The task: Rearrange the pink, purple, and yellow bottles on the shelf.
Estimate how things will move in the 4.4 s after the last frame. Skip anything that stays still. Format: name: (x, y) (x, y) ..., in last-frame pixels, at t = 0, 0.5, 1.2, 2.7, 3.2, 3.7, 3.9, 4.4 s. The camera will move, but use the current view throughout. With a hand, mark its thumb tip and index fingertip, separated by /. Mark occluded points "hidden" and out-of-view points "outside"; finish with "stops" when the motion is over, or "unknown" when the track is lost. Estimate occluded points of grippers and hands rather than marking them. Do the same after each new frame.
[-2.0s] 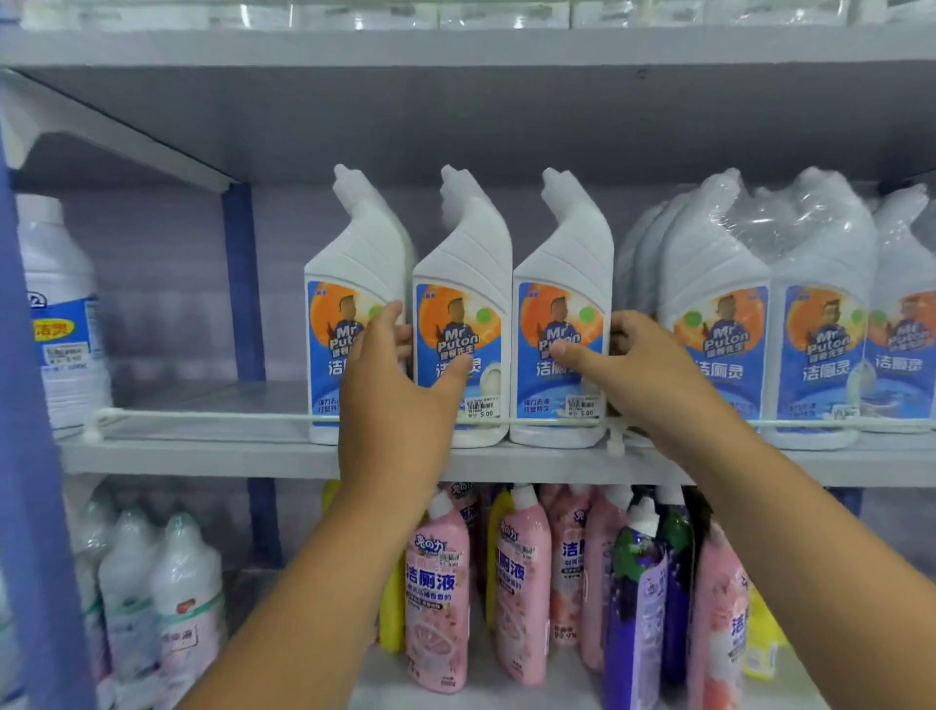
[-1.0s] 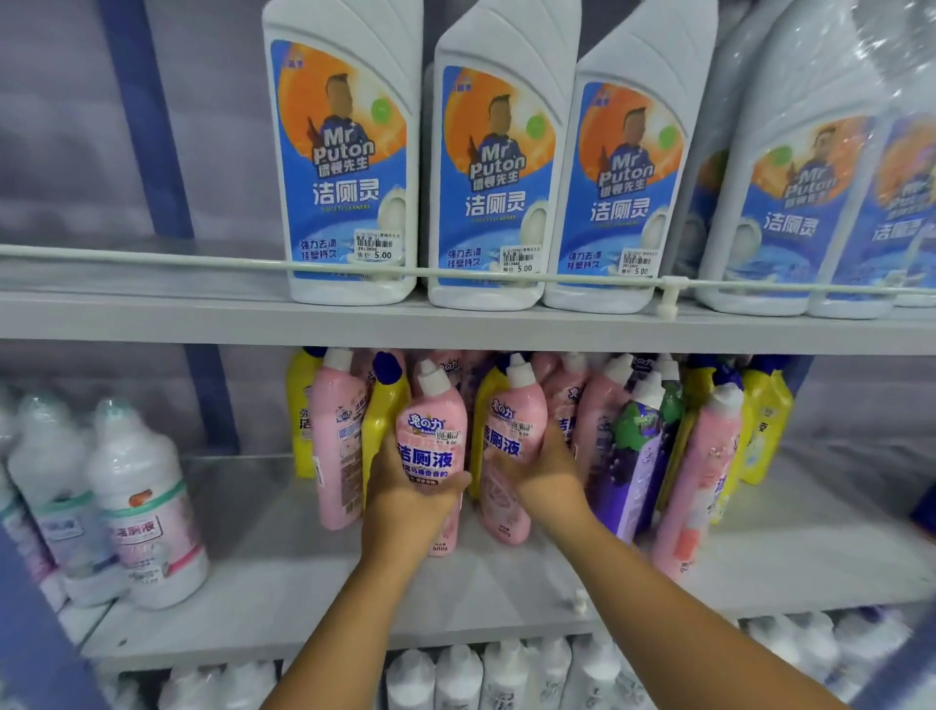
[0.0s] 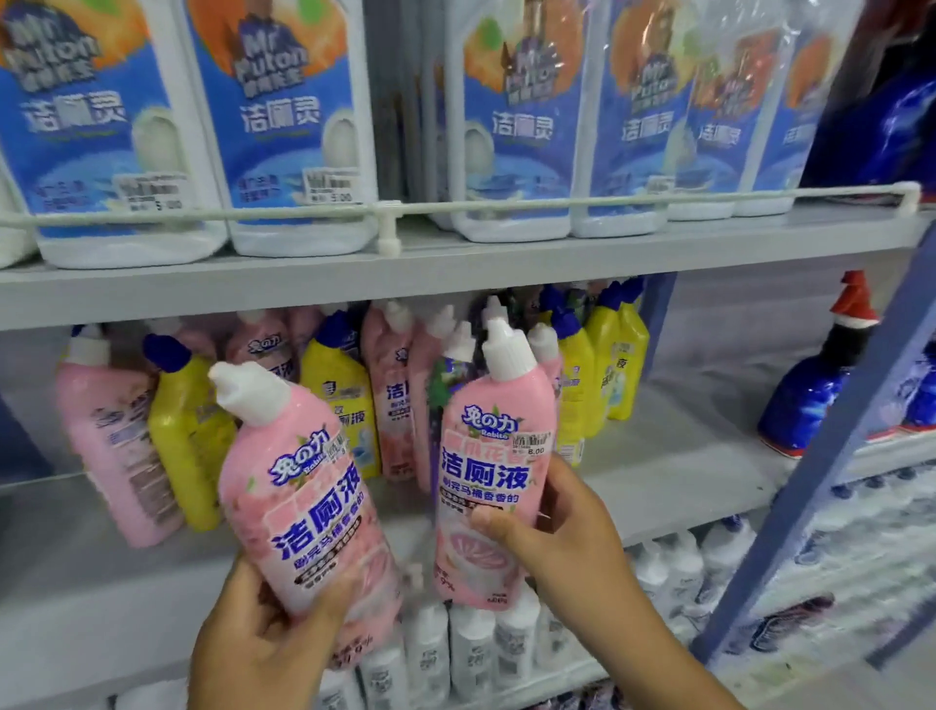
pink bottle with white cap: (307, 520) (676, 441) (688, 371) (665, 348) stops
pink bottle with white cap: (493, 471) (709, 419) (699, 369) (736, 325) stops
pink bottle with white cap: (546, 359) (546, 359) (546, 359) (710, 377) stops
purple bottle with white cap: (452, 378) (452, 378) (452, 378) (466, 426) (323, 442) (279, 426) stops
purple bottle with white cap: (494, 319) (494, 319) (494, 319) (494, 319) (494, 319) (494, 319) (502, 367) (510, 388)
left hand: (356, 593)/(331, 546) (670, 495)/(628, 471) (653, 443)/(634, 415) (483, 457)/(463, 426) (343, 457)/(311, 431) (431, 421)/(397, 400) (545, 361)/(493, 320) (534, 373)/(507, 359)
right hand: (475, 522)/(487, 465) (713, 437)/(722, 409) (711, 396)/(723, 372) (669, 404)/(717, 376) (587, 420)/(600, 401) (562, 358)/(586, 325) (544, 359)/(563, 329) (563, 374)/(575, 347)

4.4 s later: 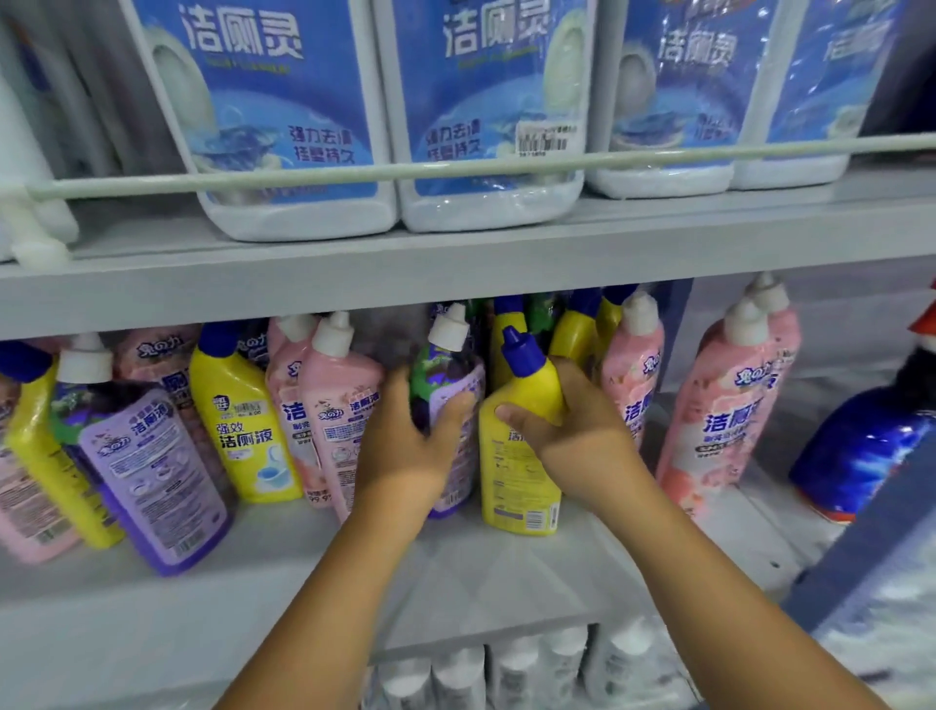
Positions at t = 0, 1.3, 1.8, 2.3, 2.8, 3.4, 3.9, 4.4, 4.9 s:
purple bottle with white cap: (446, 410) outside outside outside stops
yellow bottle with blue cap: (521, 436) (175, 500) (111, 492) (121, 507) stops
yellow bottle with blue cap: (575, 334) (575, 334) (575, 334) (575, 334) (508, 368) (494, 396) (196, 541) outside outside
yellow bottle with blue cap: (611, 315) (611, 315) (611, 315) (611, 315) (572, 364) (562, 376) (387, 476) outside outside
left hand: (463, 398)/(434, 377) outside outside (275, 567)/(272, 502) (540, 401)/(505, 365) (518, 435)/(484, 419) (283, 598)/(249, 564) outside outside
right hand: (500, 402)/(519, 366) (158, 547)/(168, 494) (74, 535)/(114, 484) (418, 458)/(424, 447) (534, 402)/(585, 359) (539, 426)/(561, 402) (373, 546)/(392, 502) (8, 635)/(17, 571) outside/(68, 514)

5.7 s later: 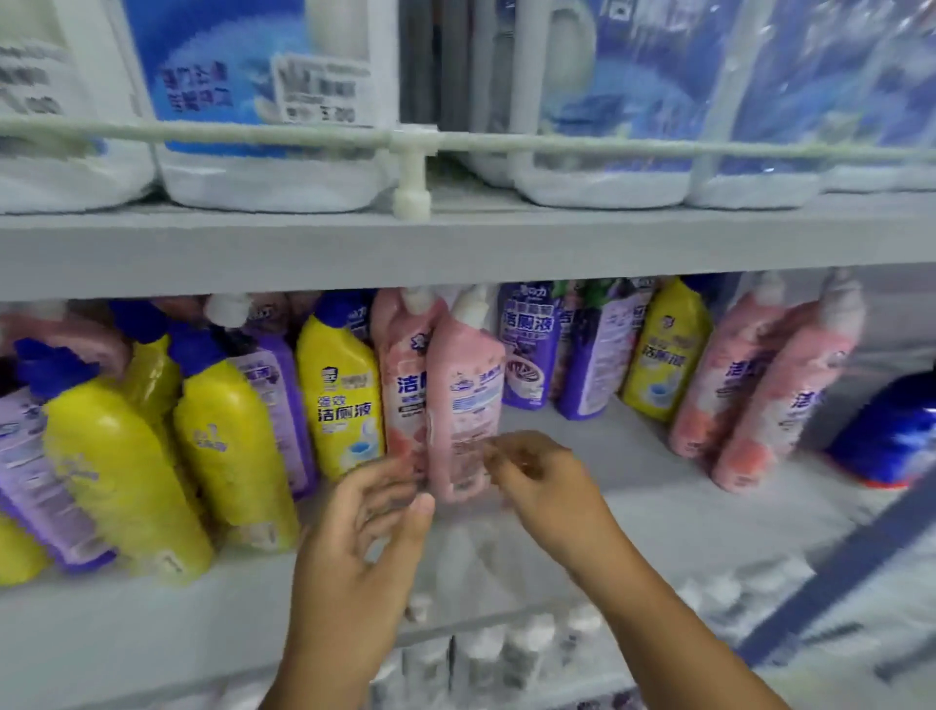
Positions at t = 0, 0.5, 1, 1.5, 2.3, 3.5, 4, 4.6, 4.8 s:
pink bottle with white cap: (727, 369) (727, 369) (727, 369) (727, 369) (727, 369) (727, 369) (727, 369) (727, 369) (843, 337)
purple bottle with white cap: (603, 348) (603, 348) (564, 357) (529, 356) (468, 430) (170, 571) (170, 571) hidden hidden
purple bottle with white cap: (528, 344) (528, 344) (528, 344) (528, 344) (528, 344) (528, 344) (547, 328) (520, 330) (542, 343)
yellow bottle with blue cap: (667, 348) (667, 348) (653, 366) (639, 382) (600, 423) (324, 475) stops
left hand: (443, 494)/(414, 468) (628, 348)/(590, 346) (610, 373)/(564, 363) (565, 396)/(518, 376) (520, 478)/(497, 438) (496, 506)/(497, 485) (577, 358)/(520, 327) (547, 349)/(484, 326) (707, 372)/(688, 338)
right hand: (484, 450)/(484, 453) (630, 349)/(687, 309) (630, 313)/(703, 283) (634, 284)/(625, 287) (595, 448)/(603, 412) (505, 471)/(512, 433) (785, 439)/(833, 404) (734, 434)/(778, 388) (743, 431)/(779, 387)

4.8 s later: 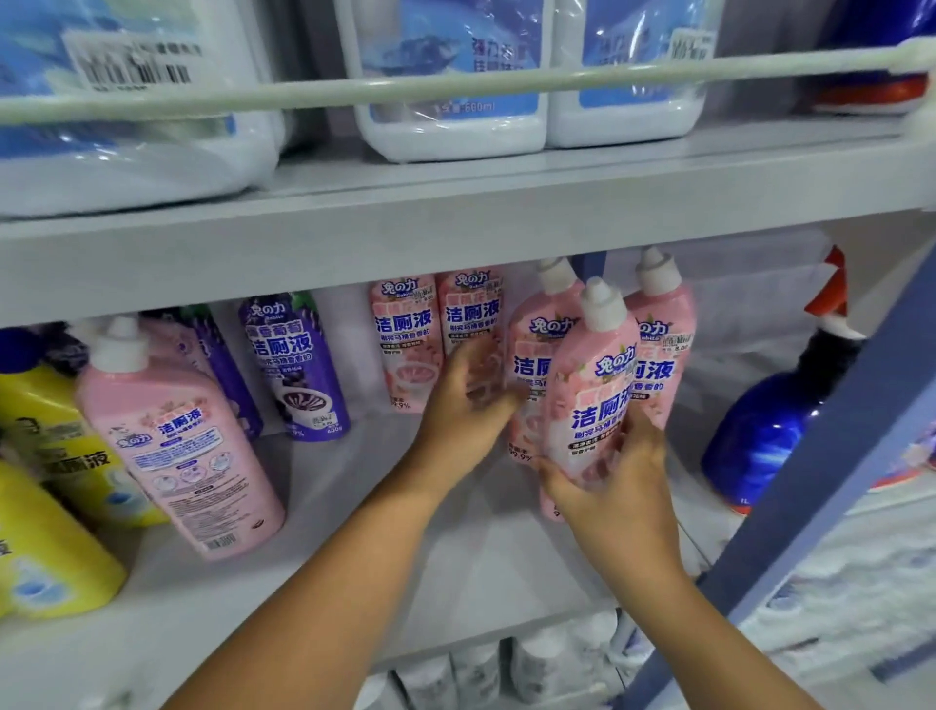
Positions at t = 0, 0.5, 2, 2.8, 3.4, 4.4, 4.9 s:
pink bottle with white cap: (538, 359) (437, 378) (411, 390) (394, 389) (313, 398) (313, 398) (321, 386)
pink bottle with white cap: (661, 337) (661, 337) (661, 337) (641, 359) (660, 354) (660, 354) (645, 353)
pink bottle with white cap: (588, 398) (551, 388) (536, 315) (514, 320) stops
left hand: (522, 384)/(503, 344) (457, 413)/(433, 378) (426, 417)/(410, 386) (415, 413)/(385, 392) (458, 459)/(412, 426) (422, 449)/(408, 421) (352, 416)/(310, 400)
right hand: (538, 462)/(608, 398) (498, 449)/(587, 392) (512, 360)/(564, 332) (606, 395)/(646, 377) (574, 435)/(657, 407) (613, 411)/(649, 392) (626, 379)/(654, 367)

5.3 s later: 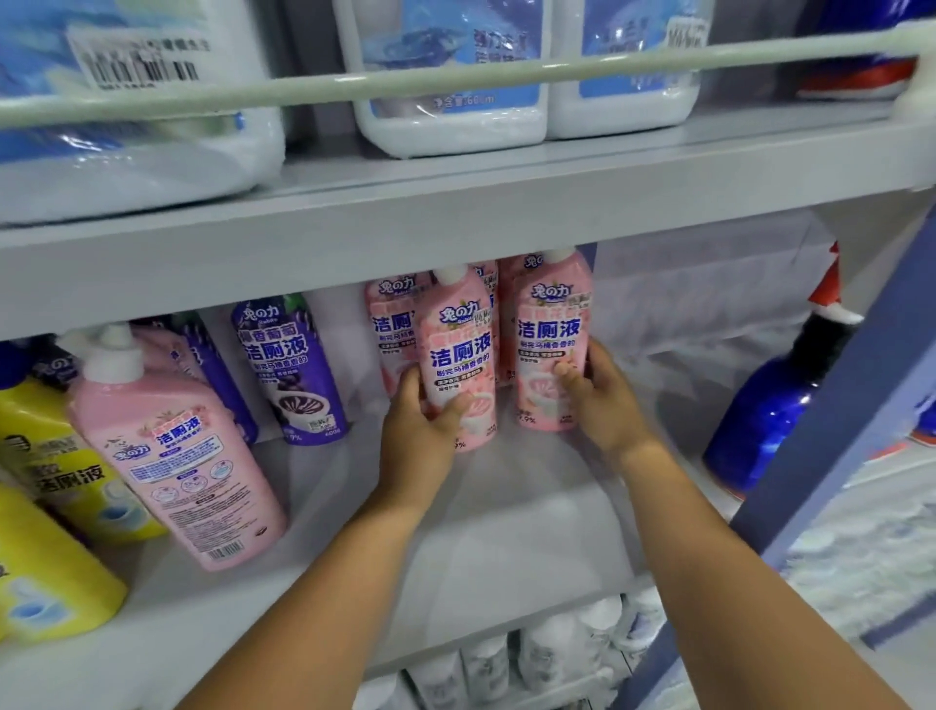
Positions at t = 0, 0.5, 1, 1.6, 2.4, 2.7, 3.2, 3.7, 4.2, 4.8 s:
pink bottle with white cap: (456, 359) (476, 338) stops
pink bottle with white cap: (551, 344) (543, 327) (547, 328) (558, 320) (540, 278) stops
pink bottle with white cap: (178, 454) (178, 454) (178, 454) (178, 454) (201, 448) (287, 423) (430, 391) (437, 395) (495, 397) (539, 362)
pink bottle with white cap: hidden hidden hidden hidden (123, 428) (167, 414) (298, 408) (338, 399) (401, 366) (413, 351)
left hand: (471, 401)/(449, 374) (489, 386)/(469, 365) (481, 367)/(458, 349) (473, 374)/(451, 364) (132, 502)/(104, 477) (187, 465)/(159, 447) (303, 447)/(283, 427) (343, 440)/(333, 413) (402, 391)/(385, 375) (429, 394)/(400, 370)
right hand: (556, 370)/(560, 346) (545, 372)/(566, 331) (519, 347)/(551, 310) (535, 358)/(569, 322) (181, 495)/(207, 440) (264, 464)/(286, 419) (390, 421)/(440, 391) (414, 450)/(417, 390) (455, 457)/(508, 371) (489, 417)/(551, 365)

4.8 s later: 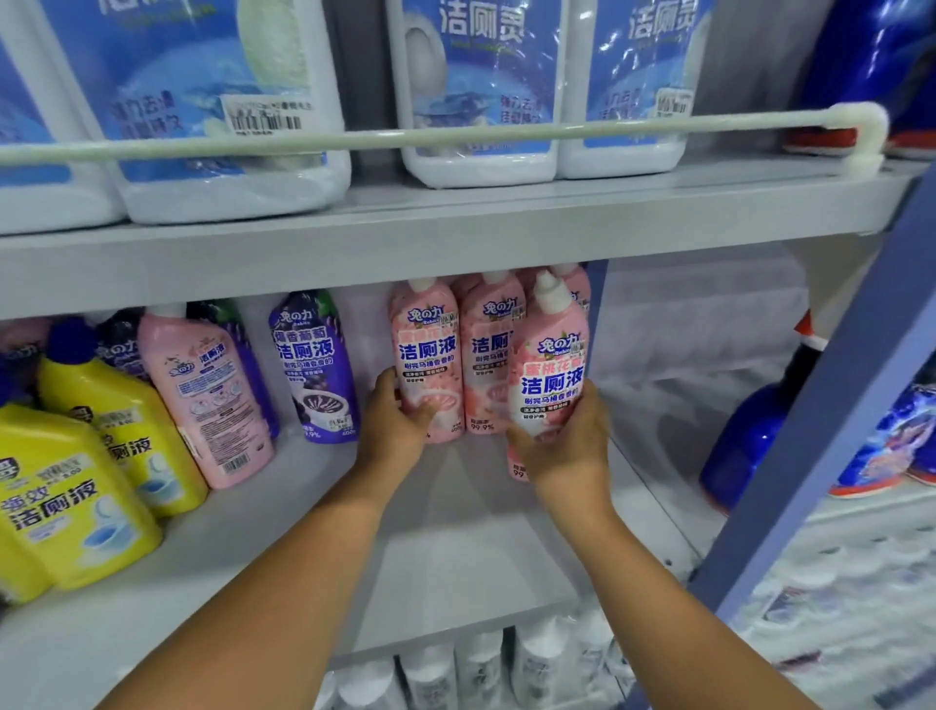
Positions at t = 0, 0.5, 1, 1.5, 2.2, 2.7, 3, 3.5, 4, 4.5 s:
yellow bottle with blue cap: (66, 490) (66, 490) (66, 490) (66, 490) (66, 490) (66, 490) (66, 490) (54, 460) (123, 463) (249, 405)
pink bottle with white cap: (546, 378) (569, 354) (564, 349) (564, 348) (567, 355) (565, 372) stops
pink bottle with white cap: (206, 395) (206, 395) (206, 395) (206, 395) (206, 395) (206, 395) (206, 395) (213, 395) (295, 409) (341, 416)
left hand: (440, 401)/(415, 377) (434, 401)/(412, 373) (431, 401)/(408, 371) (433, 404)/(407, 373) (367, 343)/(426, 354) (280, 416)/(267, 412) (105, 482)/(87, 465) (54, 477)/outside (123, 436)/(65, 405) (250, 375)/(227, 355)
right hand: (496, 424)/(556, 379) (527, 401)/(590, 362) (520, 396)/(584, 360) (521, 395)/(585, 359) (629, 335)/(570, 342) (461, 424)/(476, 398) (225, 440)/(241, 416) (147, 419)/(243, 357) (248, 446)/(309, 391) (300, 452)/(349, 395)

